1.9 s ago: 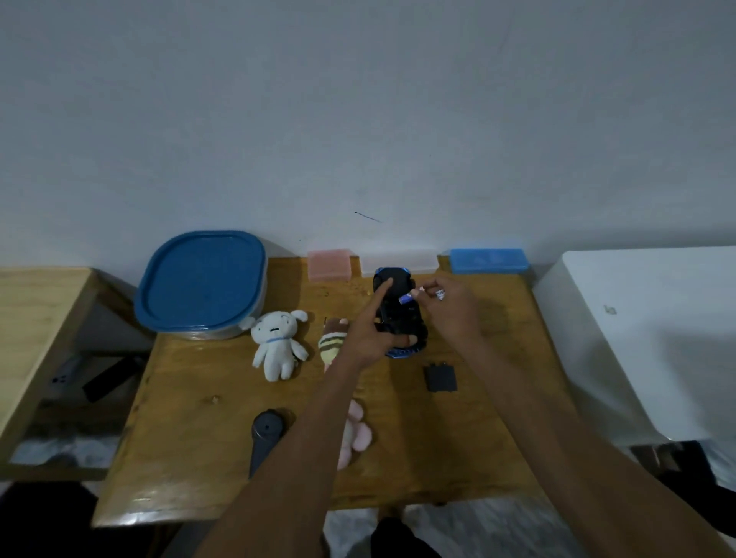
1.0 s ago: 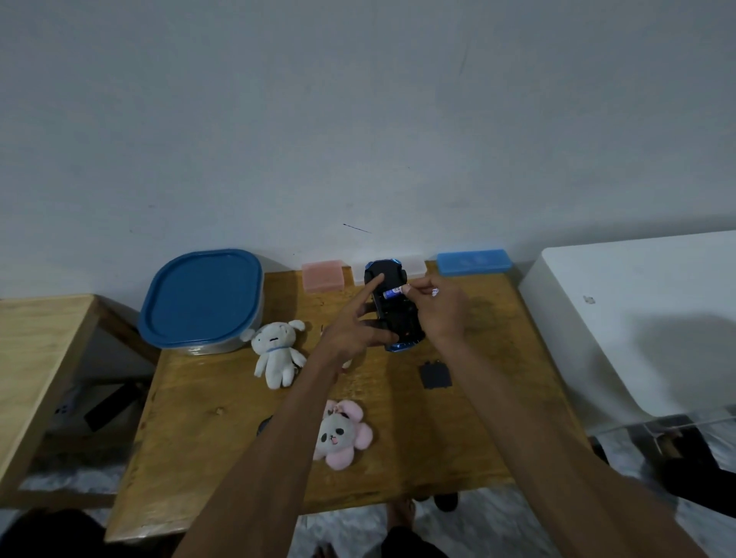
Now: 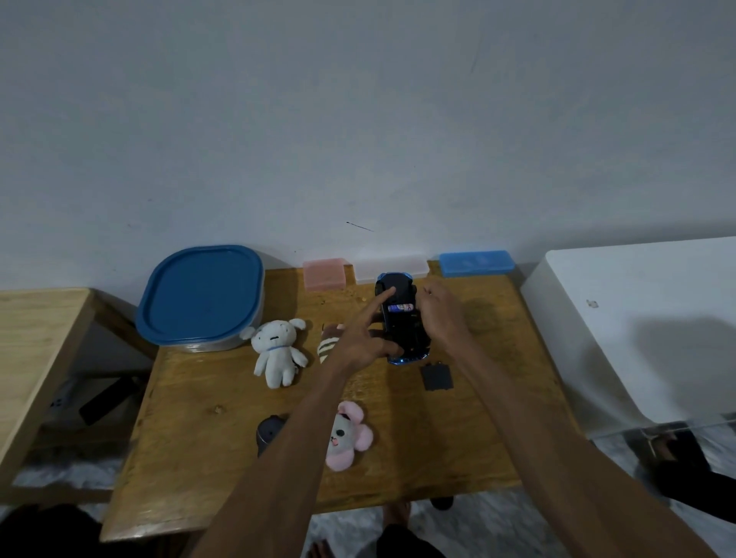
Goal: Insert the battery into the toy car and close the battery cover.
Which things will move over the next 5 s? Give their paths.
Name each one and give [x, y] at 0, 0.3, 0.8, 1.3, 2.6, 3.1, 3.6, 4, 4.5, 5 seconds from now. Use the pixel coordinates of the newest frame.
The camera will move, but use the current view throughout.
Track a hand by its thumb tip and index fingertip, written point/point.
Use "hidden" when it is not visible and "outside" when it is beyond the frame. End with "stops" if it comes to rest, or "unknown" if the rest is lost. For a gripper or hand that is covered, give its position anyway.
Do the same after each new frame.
blue toy car: [403, 319] [398, 330] [400, 331] [396, 331] [394, 329] [391, 323] [388, 317] [389, 313] [387, 311] [394, 310]
blue and white battery: [400, 307] [395, 319] [393, 318] [391, 318] [386, 316] [385, 311] [385, 305] [387, 301] [386, 300] [393, 300]
blue and white battery: [421, 300] [414, 303] [421, 308] [402, 324] [396, 323] [394, 319] [387, 313] [388, 309] [387, 309] [394, 309]
blue and white battery: [424, 305] [416, 309] [423, 312] [421, 313] hidden hidden [401, 302] [404, 309] [390, 316] [396, 317]
left hand: [398, 356]/[396, 291] [396, 365]/[391, 303] [398, 363]/[392, 302] [396, 362]/[387, 301] [390, 361]/[387, 300] [389, 357]/[385, 296] [386, 352]/[378, 290] [388, 350]/[380, 286] [387, 351]/[376, 286] [392, 348]/[386, 285]
right hand: [417, 291]/[417, 301] [401, 305]/[400, 302] [392, 315]/[412, 318] [396, 323]/[400, 313] [388, 323]/[389, 317] [401, 322]/[388, 304] [397, 306]/[398, 293] [407, 305]/[416, 304] [402, 311]/[406, 313] [408, 305]/[410, 308]

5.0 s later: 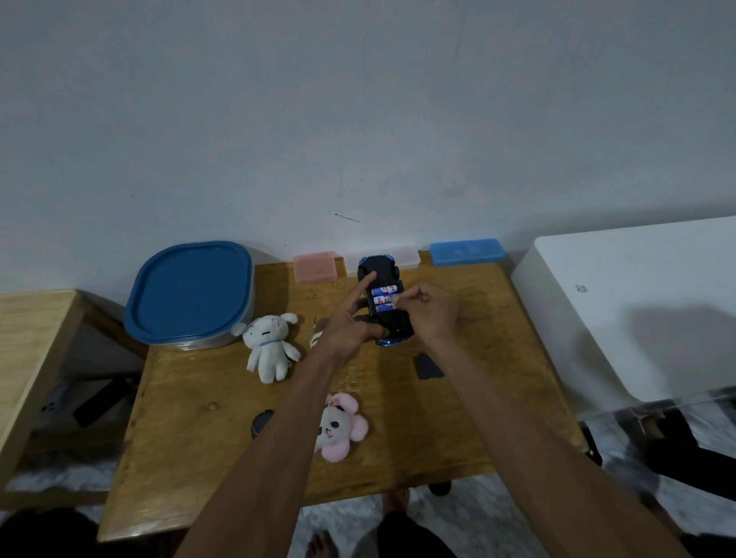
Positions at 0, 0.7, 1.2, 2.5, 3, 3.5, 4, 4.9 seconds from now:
blue toy car: [385, 300] [393, 321] [387, 318] [382, 318] [385, 316] [386, 321] [391, 331] [393, 324]
blue and white battery: [384, 290] [392, 311] [386, 308] hidden hidden hidden hidden hidden
blue and white battery: [385, 299] [393, 319] [388, 316] hidden hidden hidden hidden hidden
blue and white battery: [388, 307] [395, 326] [389, 324] hidden hidden hidden hidden hidden
black battery cover: [429, 366] [431, 364] [436, 304] [383, 314] [385, 315] [386, 320] [393, 329] [395, 322]
small screwdriver: [459, 354] [459, 354] [459, 354] hidden hidden hidden [457, 348] [432, 285]
left hand: [384, 338]/[377, 276] [390, 358]/[383, 300] [386, 354]/[382, 294] [375, 355]/[374, 294] [378, 356]/[382, 294] [381, 360]/[387, 301] [386, 368]/[389, 310] [389, 360]/[390, 304]
right hand: [399, 295]/[402, 298] [420, 372]/[432, 355] [445, 295]/[446, 288] [391, 296]/[389, 293] [391, 296]/[391, 292] [392, 301]/[395, 297] [454, 341]/[460, 344] [434, 285]/[436, 281]

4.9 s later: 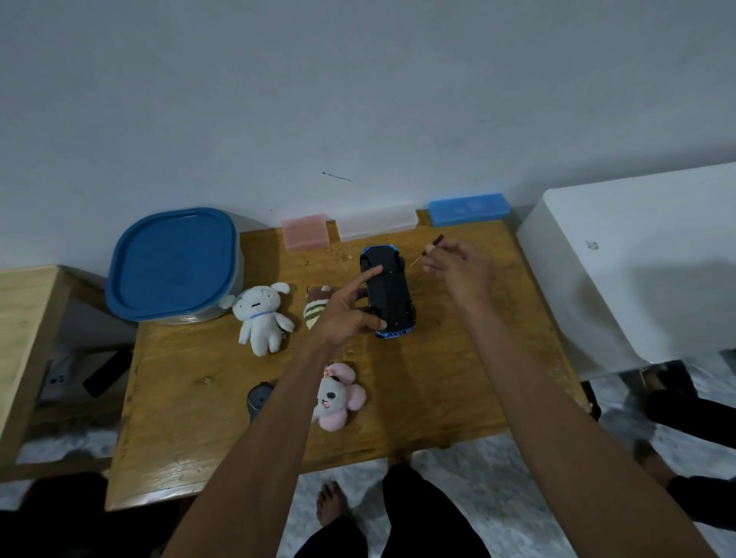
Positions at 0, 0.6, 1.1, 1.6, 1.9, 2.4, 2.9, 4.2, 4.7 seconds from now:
small screwdriver: [428, 250] [404, 255] [396, 249] [388, 248] [397, 251] [403, 246] [405, 243] [404, 247] [408, 250]
right hand: [431, 249]/[433, 244] [408, 252]/[408, 247] [395, 252]/[400, 248] [391, 247]/[391, 230] [391, 247]/[403, 232] [396, 240]/[411, 233] [400, 239]/[412, 230] [397, 243]/[409, 230] [402, 247]/[414, 241]

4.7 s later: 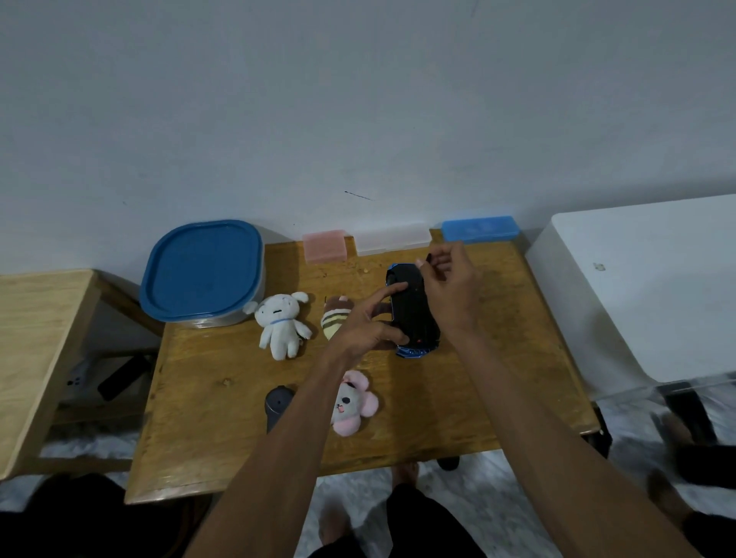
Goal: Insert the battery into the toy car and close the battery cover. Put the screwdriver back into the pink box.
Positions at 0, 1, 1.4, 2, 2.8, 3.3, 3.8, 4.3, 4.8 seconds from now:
blue toy car: [412, 309] [419, 328] [418, 319] [426, 319] [418, 330] stops
black battery cover: [413, 308] [422, 327] hidden hidden hidden hidden hidden hidden hidden
small screwdriver: [425, 262] [475, 272] [479, 270] [486, 266] [370, 242] [335, 243] [335, 234] [341, 228] [320, 242]
left hand: [406, 342]/[408, 287] [418, 334]/[415, 291] [433, 313]/[415, 280] [447, 331]/[427, 294] [330, 252]/[318, 238] [314, 260]/[311, 242] [307, 257]/[302, 226] [302, 253]/[296, 215] [303, 254]/[296, 214]
right hand: [420, 259]/[432, 254] [476, 262]/[486, 260] [480, 260]/[490, 258] [487, 257]/[496, 250] [369, 246]/[364, 240] [335, 255]/[332, 238] [333, 234]/[332, 229] [341, 228]/[343, 232] [328, 243]/[325, 248]

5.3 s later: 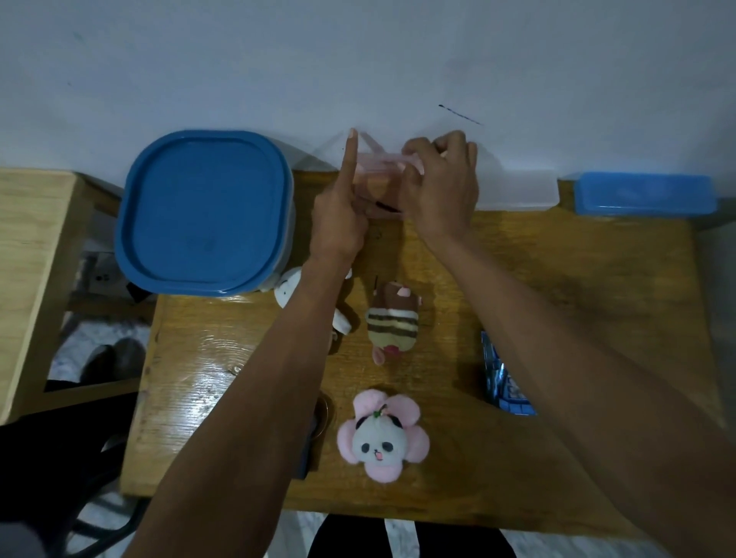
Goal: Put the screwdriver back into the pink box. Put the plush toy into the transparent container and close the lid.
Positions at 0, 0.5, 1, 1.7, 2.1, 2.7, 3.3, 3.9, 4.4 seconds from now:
small pink box: [383, 190] [387, 191] [370, 177] [388, 191] stops
blue container lid: [204, 212] [204, 212] [204, 212] [210, 214] [191, 203] [154, 373] [195, 406] stops
white dog plush: [308, 301] [308, 301] [308, 301] [308, 301] [308, 301] [308, 301] [308, 301] [316, 302] [343, 273]
brown and yellow striped plush: [393, 321] [393, 321] [393, 321] [393, 321] [393, 321] [393, 321] [393, 321] [388, 319] [400, 291]
left hand: [354, 199]/[344, 135] [368, 203]/[364, 186] [353, 191]/[357, 158] [181, 253]/[142, 208] [161, 249]/[111, 195] [114, 462]/[68, 364] [161, 474]/[128, 396] [330, 337]/[299, 281] [359, 315]/[332, 259]
right hand: [411, 168]/[409, 152] [407, 206]/[404, 190] [369, 170]/[371, 153] [242, 236]/[278, 186] [212, 232]/[263, 165] [170, 415]/[233, 349] [216, 442]/[261, 386] [372, 323]/[404, 281] [378, 306]/[400, 257]

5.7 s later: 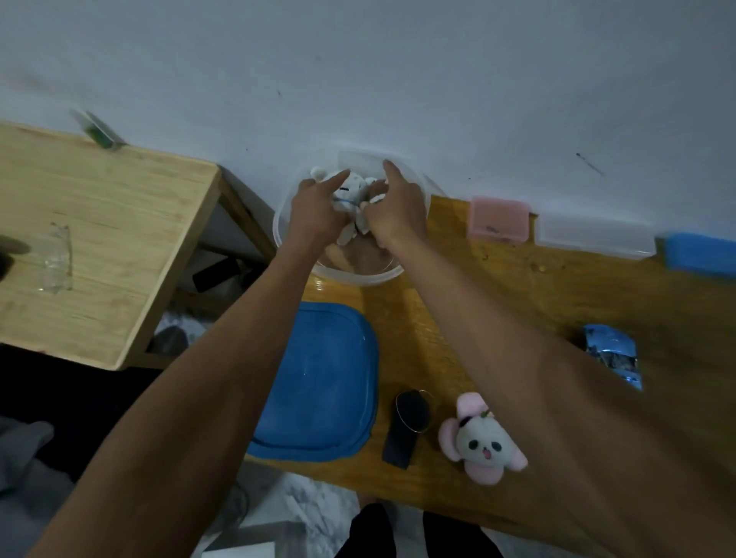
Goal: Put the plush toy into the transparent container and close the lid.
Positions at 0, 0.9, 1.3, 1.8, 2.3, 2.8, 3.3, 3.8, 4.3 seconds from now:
pink flower plush: [482, 439] [478, 435] [477, 438] [494, 372] [396, 215] [361, 235] [361, 239] [365, 247] [365, 247]
black handheld gadget: [407, 427] [411, 432] [414, 436] [413, 374] [324, 234] [323, 234] [320, 234] stops
left hand: [350, 215]/[343, 173] [428, 434]/[424, 388] [432, 441]/[431, 395] [417, 375]/[421, 332] [323, 246]/[329, 197] [315, 243]/[340, 209] [324, 242]/[330, 193] [274, 341]/[264, 297] [270, 402]/[251, 352]
right hand: [370, 200]/[389, 158] [477, 439]/[484, 403] [466, 446]/[479, 399] [484, 380]/[510, 326] [387, 219]/[411, 165] [352, 242]/[368, 195] [362, 231]/[375, 185] [343, 335]/[365, 304] [322, 412]/[364, 362]

